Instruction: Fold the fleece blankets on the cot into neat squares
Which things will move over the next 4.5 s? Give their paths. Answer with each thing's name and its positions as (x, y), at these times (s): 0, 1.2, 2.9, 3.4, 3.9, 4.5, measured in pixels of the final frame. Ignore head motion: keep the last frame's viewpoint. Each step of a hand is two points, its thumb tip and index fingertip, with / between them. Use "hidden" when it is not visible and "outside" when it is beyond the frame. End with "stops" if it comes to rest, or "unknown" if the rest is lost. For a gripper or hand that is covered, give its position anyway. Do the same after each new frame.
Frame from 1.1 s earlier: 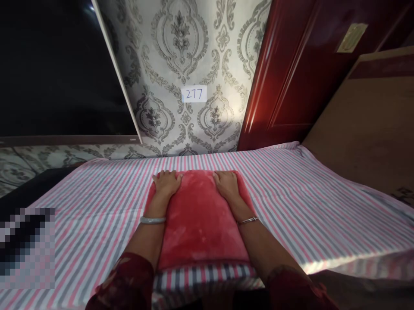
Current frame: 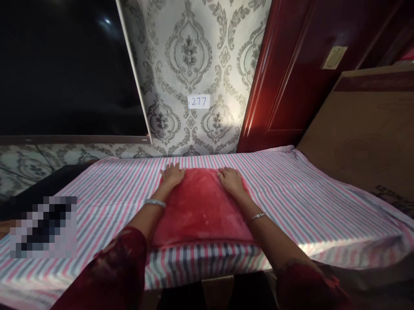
folded red fleece blanket: (202, 202) (204, 202) (207, 211) stops
left hand: (185, 169)/(181, 166) (172, 219)/(175, 204) (171, 172)/(167, 173) (204, 183)/(200, 174) (204, 183)/(200, 174) (162, 184)/(163, 187)
right hand: (219, 174)/(218, 172) (245, 218)/(240, 203) unknown

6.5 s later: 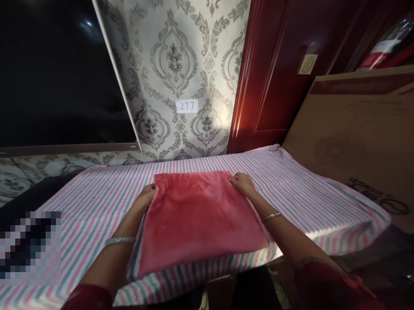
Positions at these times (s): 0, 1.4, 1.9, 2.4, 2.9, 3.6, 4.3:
left hand: (169, 185)/(166, 185) (158, 258)/(161, 241) (147, 255)/(151, 242) (144, 251)/(148, 244) (162, 198)/(162, 198) (163, 176)/(161, 182) (161, 176)/(162, 182)
right hand: (230, 177)/(232, 180) (254, 221)/(257, 222) (262, 226)/(263, 230) (262, 229)/(264, 232) (236, 185)/(235, 186) (229, 173)/(230, 175) (231, 172)/(231, 172)

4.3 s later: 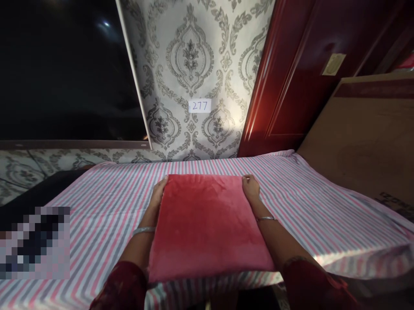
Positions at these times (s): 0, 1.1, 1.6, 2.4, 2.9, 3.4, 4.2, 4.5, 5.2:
folded red fleece blanket: (208, 220) (212, 219) (213, 220) (211, 219) (213, 228) (212, 224) (209, 221) stops
left hand: (171, 178)/(172, 183) (177, 215)/(172, 198) (170, 248)/(161, 226) (206, 181)/(202, 176) (204, 185)/(199, 179) (194, 181)/(190, 179) (183, 180)/(181, 182) (183, 181)/(178, 181) (182, 187)/(176, 184)
right hand: (244, 177)/(243, 177) (258, 210)/(256, 196) (271, 230)/(269, 215) (220, 179)/(219, 174) (219, 183)/(218, 181) (221, 182)/(219, 180) (229, 179)/(228, 181) (230, 180)/(228, 180) (232, 182)/(232, 181)

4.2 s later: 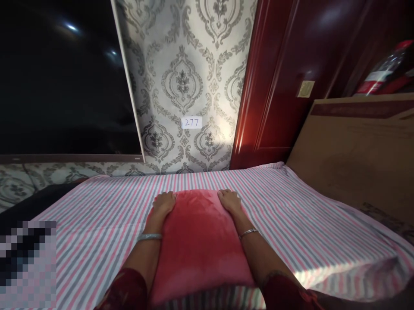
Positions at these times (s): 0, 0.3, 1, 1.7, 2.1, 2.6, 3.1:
folded red fleece blanket: (200, 236) (200, 235) (203, 235) (201, 224) (193, 192) (196, 223) (196, 225)
left hand: (175, 193)/(173, 195) (175, 194)/(170, 194) (173, 200)/(168, 197) (160, 180)/(159, 179) (135, 212)/(139, 212) (130, 255)/(133, 256) (143, 244)/(141, 245)
right hand: (220, 192)/(219, 194) (221, 192)/(220, 192) (223, 195)/(224, 193) (232, 177)/(231, 173) (252, 209)/(247, 206) (260, 242)/(254, 240) (247, 233)/(250, 236)

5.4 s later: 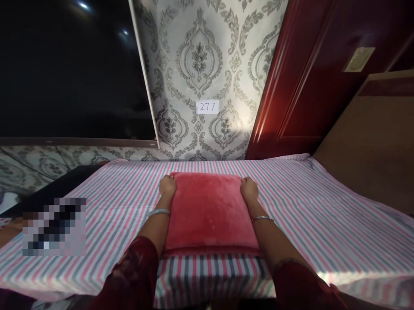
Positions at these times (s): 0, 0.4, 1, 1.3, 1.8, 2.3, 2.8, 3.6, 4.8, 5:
left hand: (174, 174)/(173, 177) (176, 172)/(174, 175) (198, 195)/(194, 182) (198, 195)/(194, 184) (205, 230)/(203, 206) (207, 237)/(207, 211) (208, 245)/(214, 226) (179, 212)/(184, 200) (206, 187)/(202, 178) (206, 190)/(203, 181)
right hand: (243, 179)/(242, 181) (244, 180)/(243, 180) (226, 191)/(227, 182) (227, 195)/(227, 184) (220, 229)/(221, 209) (223, 233)/(224, 210) (224, 233)/(224, 212) (247, 213)/(242, 203) (209, 183)/(206, 178) (209, 186)/(206, 179)

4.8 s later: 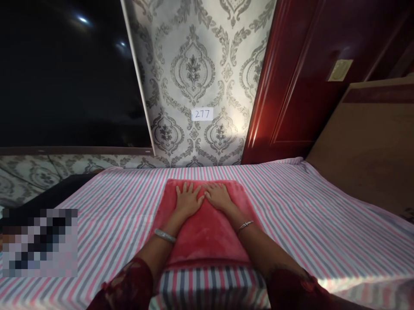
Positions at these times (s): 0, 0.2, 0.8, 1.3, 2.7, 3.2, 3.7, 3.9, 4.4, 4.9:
folded red fleece blanket: (204, 220) (206, 220) (204, 218) (203, 217) (198, 213) (200, 201) (213, 229) (243, 226) (276, 232) (269, 186)
left hand: (202, 194)/(199, 185) (203, 197)/(199, 188) (203, 195)/(199, 185) (215, 226)/(213, 208) unknown
right hand: (206, 190)/(202, 184) (206, 192)/(203, 186) (207, 201)/(207, 190) (223, 225)/(222, 209) (256, 218)/(248, 209) (256, 219)/(248, 199) (302, 229)/(290, 201) (359, 242)/(337, 206) outside (413, 194)/(385, 182)

